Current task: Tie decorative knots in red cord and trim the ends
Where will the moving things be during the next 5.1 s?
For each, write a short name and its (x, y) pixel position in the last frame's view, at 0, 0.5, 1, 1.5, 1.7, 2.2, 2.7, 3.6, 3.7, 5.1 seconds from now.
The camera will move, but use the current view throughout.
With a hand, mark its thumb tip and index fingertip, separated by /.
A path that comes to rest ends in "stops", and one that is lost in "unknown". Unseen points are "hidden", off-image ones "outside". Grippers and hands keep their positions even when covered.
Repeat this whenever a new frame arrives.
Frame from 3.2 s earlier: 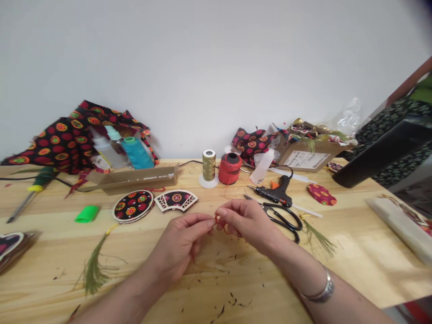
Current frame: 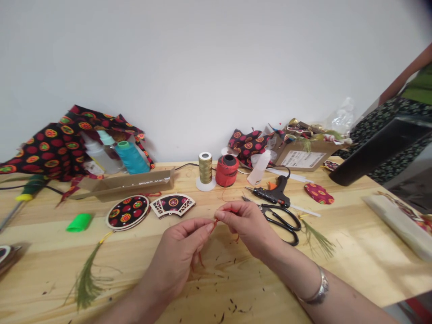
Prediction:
left hand: (215, 223)/(218, 224) (215, 224)/(216, 222) (211, 223)/(213, 221) (213, 223)/(214, 233) (213, 223)/(215, 233) (217, 229)/(217, 237) (214, 241)/(222, 244) (217, 228)/(222, 221) (217, 228)/(221, 225) (207, 218)/(209, 224)
right hand: (216, 214)/(218, 220) (215, 212)/(214, 221) (211, 221)/(217, 223) (218, 216)/(222, 223) (218, 215)/(222, 220) (220, 213)/(223, 219) (218, 213)/(225, 219) (212, 223)/(219, 225) (211, 223)/(219, 226) (216, 223)/(219, 235)

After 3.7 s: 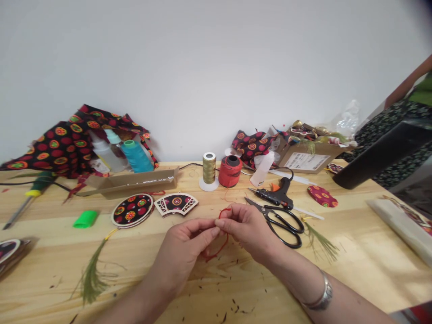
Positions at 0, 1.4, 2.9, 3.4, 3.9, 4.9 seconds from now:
short red cord: (219, 226) (211, 221) (213, 223) (214, 224) (219, 224) (221, 222)
left hand: (220, 228)/(224, 225) (210, 217)/(212, 223) (215, 222)/(217, 227) (214, 223)/(216, 235) (217, 224)/(219, 223) (215, 235)/(225, 235)
right hand: (215, 222)/(222, 225) (219, 223)/(222, 235) (216, 215)/(210, 226) (212, 221)/(218, 228) (219, 218)/(224, 225) (220, 216)/(227, 222)

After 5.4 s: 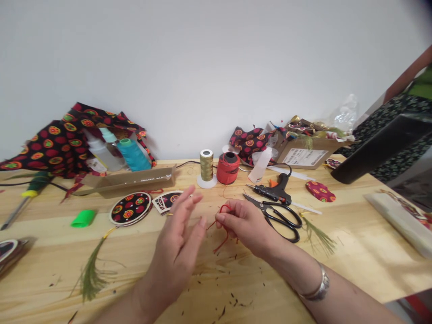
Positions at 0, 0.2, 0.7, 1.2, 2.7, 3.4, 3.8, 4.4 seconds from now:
short red cord: (219, 222) (218, 223) (216, 222) (216, 223) (209, 216) (205, 214) (213, 219) (215, 219)
left hand: (203, 218)/(202, 199) (215, 223)/(216, 207) (214, 221)/(217, 218) (213, 222)/(216, 221) (210, 216)/(209, 217) (205, 212)/(201, 222) (213, 219)/(216, 220) (214, 218)/(216, 222)
right hand: (216, 215)/(223, 221) (216, 218)/(223, 224) (216, 219)/(220, 223) (212, 218)/(218, 222) (213, 225)/(211, 233) (217, 224)/(216, 233) (211, 215)/(216, 220) (216, 212)/(220, 218)

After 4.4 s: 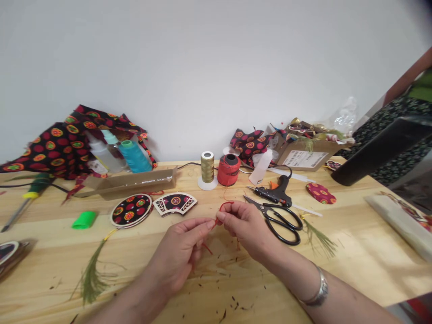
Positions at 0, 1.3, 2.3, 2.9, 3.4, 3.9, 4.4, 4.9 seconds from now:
left hand: (215, 220)/(217, 224) (213, 218)/(215, 221) (217, 233)/(227, 234) (212, 225)/(210, 206) (214, 225)/(219, 221) (216, 224)/(219, 225) (216, 225)/(219, 226) (210, 217)/(210, 219)

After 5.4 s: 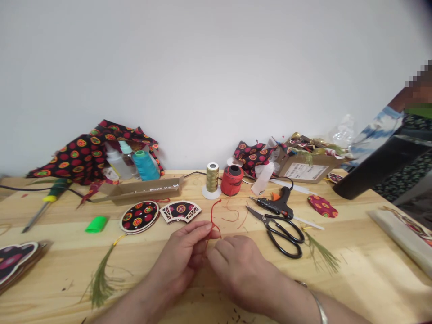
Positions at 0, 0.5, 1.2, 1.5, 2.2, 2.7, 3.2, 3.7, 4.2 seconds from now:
short red cord: (213, 226) (216, 226) (221, 230) (221, 230) (221, 230) (223, 228) (226, 228) (223, 233) (221, 231)
left hand: (214, 226)/(213, 231) (217, 227)/(218, 229) (222, 232)/(223, 235) (221, 231)/(222, 234) (220, 231)/(220, 240) (221, 233)/(223, 238) (223, 244)/(231, 249) (217, 233)/(216, 216) (221, 232)/(224, 230)
right hand: (219, 260)/(214, 265) (218, 223)/(217, 227) (220, 225)/(226, 231) (218, 224)/(223, 232) (222, 227)/(228, 234) (225, 224)/(225, 231) (224, 224)/(229, 231) (223, 228)/(226, 233) (221, 227)/(224, 232)

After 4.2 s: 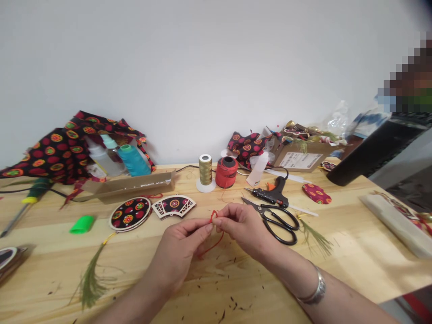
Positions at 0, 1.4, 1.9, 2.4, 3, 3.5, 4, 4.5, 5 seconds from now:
left hand: (214, 226)/(218, 223) (207, 219)/(208, 222) (206, 220)/(205, 224) (211, 223)/(214, 222) (220, 229)/(222, 230) (217, 228)/(219, 232) (219, 229)/(223, 227) (214, 226)/(218, 227) (214, 226)/(217, 234)
right hand: (214, 221)/(218, 225) (215, 219)/(220, 232) (214, 248)/(209, 251) (212, 220)/(213, 216) (216, 216)/(220, 222) (218, 214)/(224, 222) (216, 216)/(223, 223) (210, 223)/(217, 228) (216, 221)/(221, 230)

